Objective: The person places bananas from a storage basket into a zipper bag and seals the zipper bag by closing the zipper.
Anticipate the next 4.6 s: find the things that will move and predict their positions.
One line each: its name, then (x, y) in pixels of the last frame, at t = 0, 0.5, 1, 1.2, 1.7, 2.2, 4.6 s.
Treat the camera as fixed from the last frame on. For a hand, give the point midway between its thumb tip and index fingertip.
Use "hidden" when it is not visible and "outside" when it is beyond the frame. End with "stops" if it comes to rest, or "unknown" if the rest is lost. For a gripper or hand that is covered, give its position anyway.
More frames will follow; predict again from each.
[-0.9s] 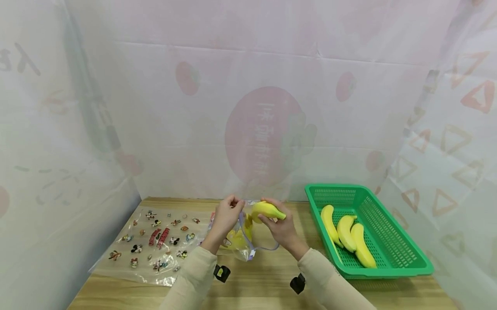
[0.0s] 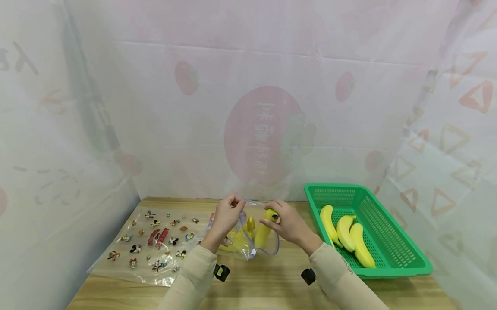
yellow banana: (262, 232) (259, 235) (245, 243) (243, 245) (239, 246) hidden hidden
right hand: (255, 215) (259, 217) (252, 230) (250, 233) (243, 235) (256, 227) (350, 230)

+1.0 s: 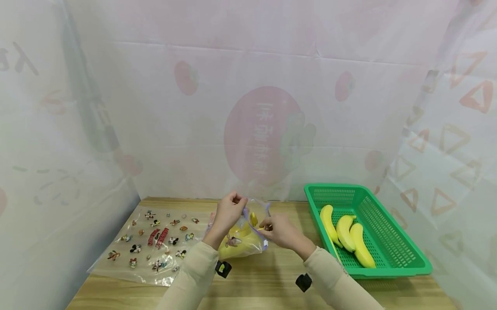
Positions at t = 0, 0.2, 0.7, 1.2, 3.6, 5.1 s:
yellow banana: (360, 245) (360, 245) (360, 245) (360, 245) (360, 244) (310, 218)
right hand: (252, 230) (250, 233) (243, 235) (256, 227) (350, 230) (297, 205)

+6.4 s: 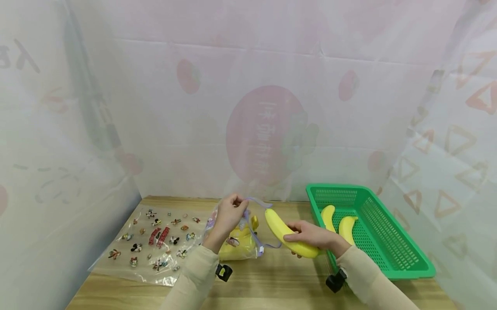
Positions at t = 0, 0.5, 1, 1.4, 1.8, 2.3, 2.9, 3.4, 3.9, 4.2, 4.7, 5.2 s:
yellow banana: (286, 236) (274, 239) (268, 234) (263, 235) (261, 239) (260, 240) (251, 238) (244, 238) hidden hidden hidden hidden
right hand: (274, 234) (271, 244) (264, 236) (258, 237) (261, 242) (258, 244) (253, 242) (246, 236) (246, 234) (246, 233) (258, 236) (266, 227)

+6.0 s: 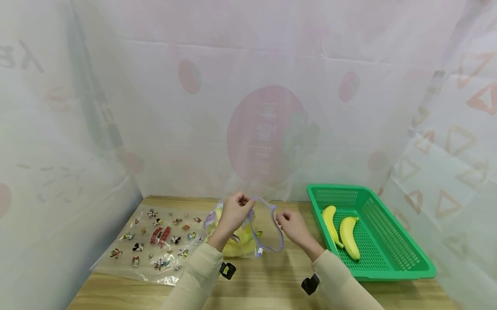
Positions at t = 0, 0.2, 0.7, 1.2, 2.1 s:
right hand: (270, 219) (261, 231) (246, 253) (251, 254) unknown

